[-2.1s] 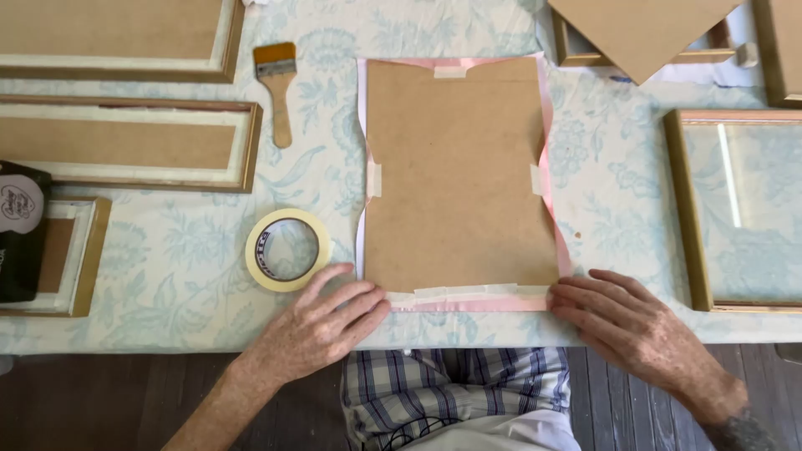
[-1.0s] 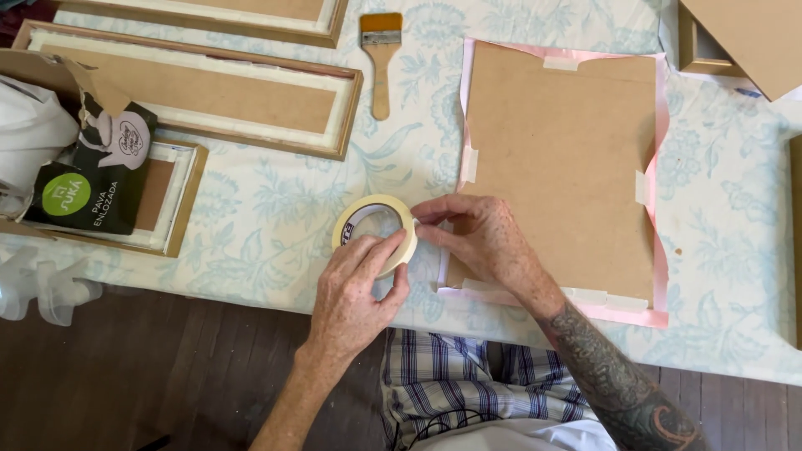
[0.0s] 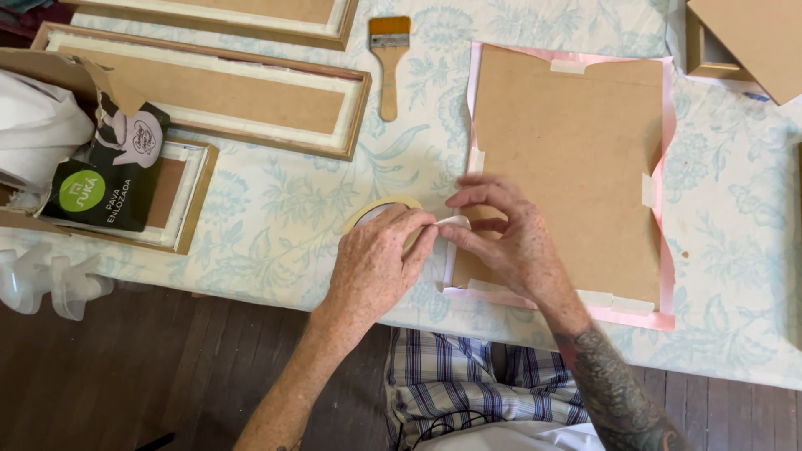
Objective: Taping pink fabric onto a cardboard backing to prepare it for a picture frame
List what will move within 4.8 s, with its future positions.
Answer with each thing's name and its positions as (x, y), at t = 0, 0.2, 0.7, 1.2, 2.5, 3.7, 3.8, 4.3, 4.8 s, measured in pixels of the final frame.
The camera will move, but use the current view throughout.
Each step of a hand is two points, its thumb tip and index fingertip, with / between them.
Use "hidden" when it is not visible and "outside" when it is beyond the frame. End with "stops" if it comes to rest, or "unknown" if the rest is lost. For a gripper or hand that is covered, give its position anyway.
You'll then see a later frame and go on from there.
roll of masking tape: (382, 231) (387, 231) (377, 235) (344, 220) stops
small piece of masking tape: hidden hidden (434, 231) (524, 265) (466, 284) stops
left hand: (437, 229)/(436, 226) (437, 232)/(439, 227) (407, 220)/(416, 218) (398, 229)/(395, 190) (460, 280)/(460, 277) (453, 274)/(453, 276) (454, 273)/(453, 275) (455, 278)/(453, 280) (455, 287)/(454, 284)
right hand: (436, 231)/(444, 201) (442, 232)/(443, 218) (437, 238)/(436, 233) (525, 275)/(529, 256) (467, 291)/(472, 279) (470, 293)/(470, 280) stops

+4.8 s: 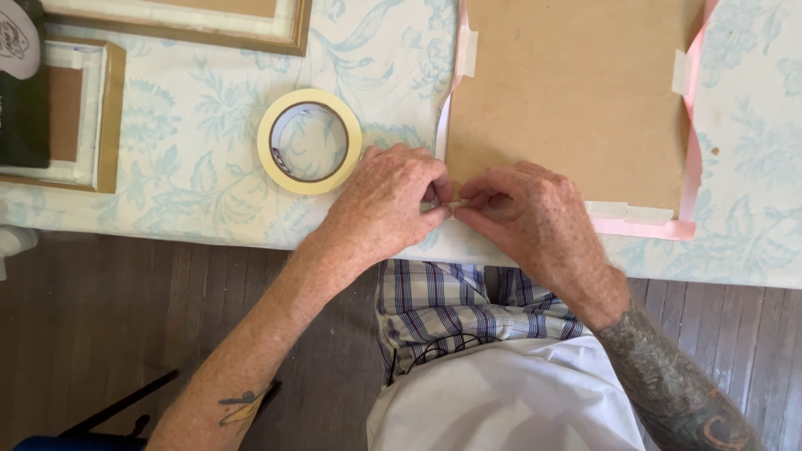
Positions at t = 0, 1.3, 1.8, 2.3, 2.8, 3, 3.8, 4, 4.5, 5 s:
left hand: (444, 208)/(443, 205) (444, 219)/(442, 212) (443, 211)/(439, 215) (448, 210)/(441, 209) (445, 207)/(440, 208) (445, 206)/(439, 209) (445, 210)/(436, 205) (449, 213)/(432, 204) (449, 223)/(431, 175) (433, 170)/(457, 170)
right hand: (465, 219)/(462, 197) (469, 217)/(467, 205) (464, 230)/(455, 205) (458, 214)/(460, 207) (465, 211)/(459, 204) (459, 213)/(461, 207) (461, 214)/(464, 199) (460, 215)/(468, 199) (468, 217)/(476, 203) (488, 208)/(491, 207)

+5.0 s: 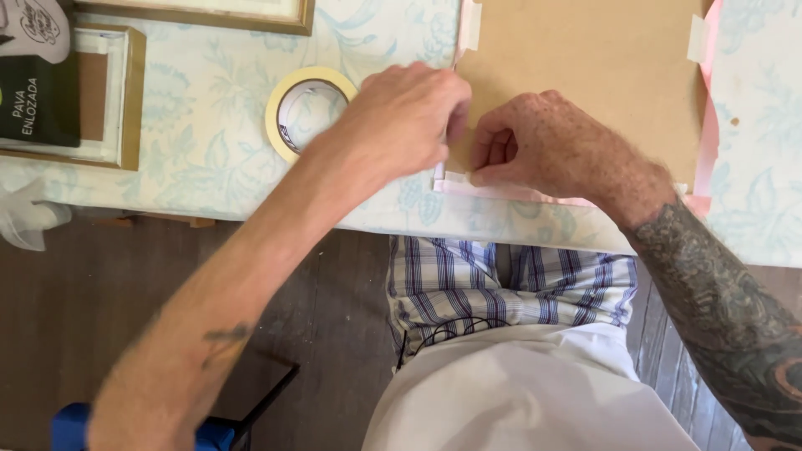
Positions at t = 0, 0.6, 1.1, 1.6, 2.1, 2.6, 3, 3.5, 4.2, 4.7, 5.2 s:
roll of masking tape: (312, 115) (312, 115) (312, 115) (312, 115) (311, 126) (324, 123) (330, 114) (330, 122) (363, 119) (368, 126) (328, 123)
left hand: (427, 143)/(450, 143) (484, 243)/(460, 179) (494, 254)/(472, 180) (448, 213)/(434, 165) (356, 150)/(343, 98) (380, 138)/(382, 112) (380, 126)/(380, 117) (362, 110)/(363, 104) (397, 105)/(399, 101) (400, 117)/(402, 113) (383, 118)/(387, 110)
right hand: (481, 179)/(484, 178) (492, 159)/(483, 154) (530, 256)/(513, 243) (581, 242)/(578, 218) (363, 130)/(354, 101) (389, 126)/(382, 107) (392, 123)/(387, 112) (377, 111)/(376, 98) (408, 129)/(409, 89) (416, 122)/(414, 112) (538, 240)/(557, 174)

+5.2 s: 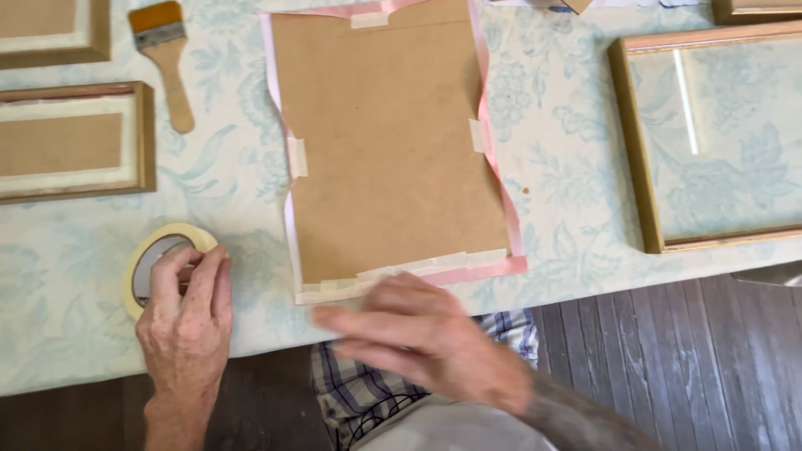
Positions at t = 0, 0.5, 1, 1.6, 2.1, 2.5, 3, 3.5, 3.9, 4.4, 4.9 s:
roll of masking tape: (172, 271) (194, 269) stops
small piece of masking tape: hidden (533, 262) (516, 258) (505, 252) stops
left hand: (221, 256)/(222, 250) (393, 281)/(374, 253) (511, 260)/(514, 256) (501, 256)/(502, 239) (495, 253)/(500, 233) (493, 253)/(499, 234) (498, 256)/(504, 230) (497, 268)/(498, 237) (499, 265)/(499, 244) stops
right hand: (340, 358)/(318, 312) (547, 269)/(538, 260) (523, 265)/(520, 246) (507, 262)/(514, 245) (507, 263)/(514, 246) (509, 262)/(514, 246) (506, 262)/(512, 247) (502, 265)/(507, 234) (503, 264)/(522, 250) (528, 239)/(527, 234) (514, 261)/(515, 248)

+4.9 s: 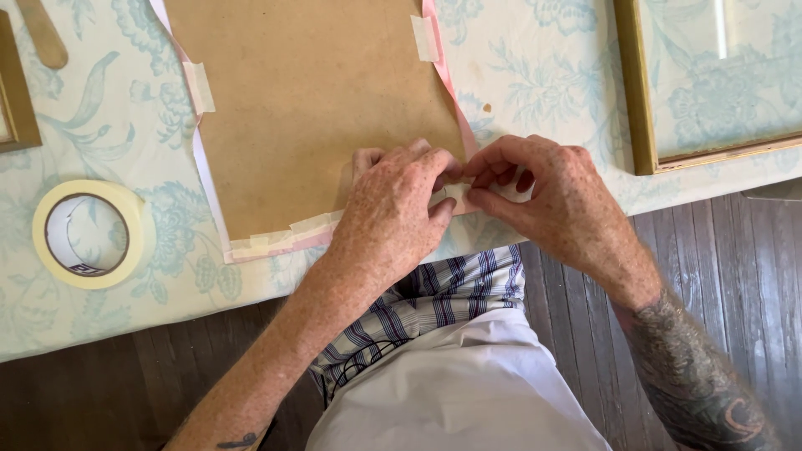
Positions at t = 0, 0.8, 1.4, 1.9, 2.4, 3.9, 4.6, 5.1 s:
left hand: (453, 203)/(452, 181) (457, 202)/(456, 192) (458, 193)/(454, 195) (458, 192)/(449, 193) (459, 191)/(443, 190) (463, 248)/(453, 192) (484, 252)/(455, 187) (487, 257)/(462, 186)
right hand: (465, 197)/(465, 180) (468, 196)/(471, 186) (472, 199)/(466, 183) (466, 196)/(477, 196) (455, 197)/(475, 197) (459, 193)/(483, 191) (478, 181)/(491, 182) (490, 212)/(477, 173)

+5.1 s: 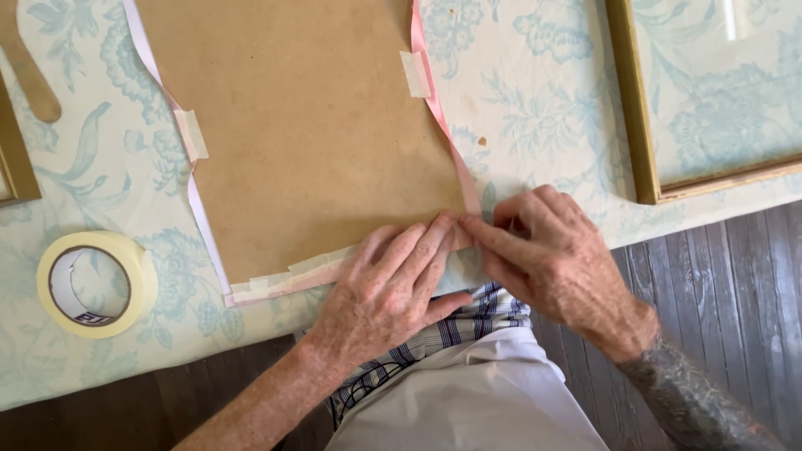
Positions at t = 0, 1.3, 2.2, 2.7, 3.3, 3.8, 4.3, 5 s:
roll of masking tape: (95, 284) (95, 284) (95, 284) (95, 284) (95, 284) (95, 284) (91, 289) (99, 308)
cardboard backing with pink fabric: (305, 108) (326, 115) outside (298, 84) (324, 106) (292, 113) stops
left hand: (479, 298)/(450, 227) (408, 332)/(387, 283) (221, 338)/(213, 259) outside outside (272, 146)/(271, 96) (148, 312)/(73, 281) (104, 353)/(61, 307)
right hand: (482, 248)/(465, 211) outside outside (476, 318)/(489, 193) (381, 365)/(352, 308) (470, 328)/(454, 289) (270, 310)/(242, 254) (84, 328)/(69, 311)

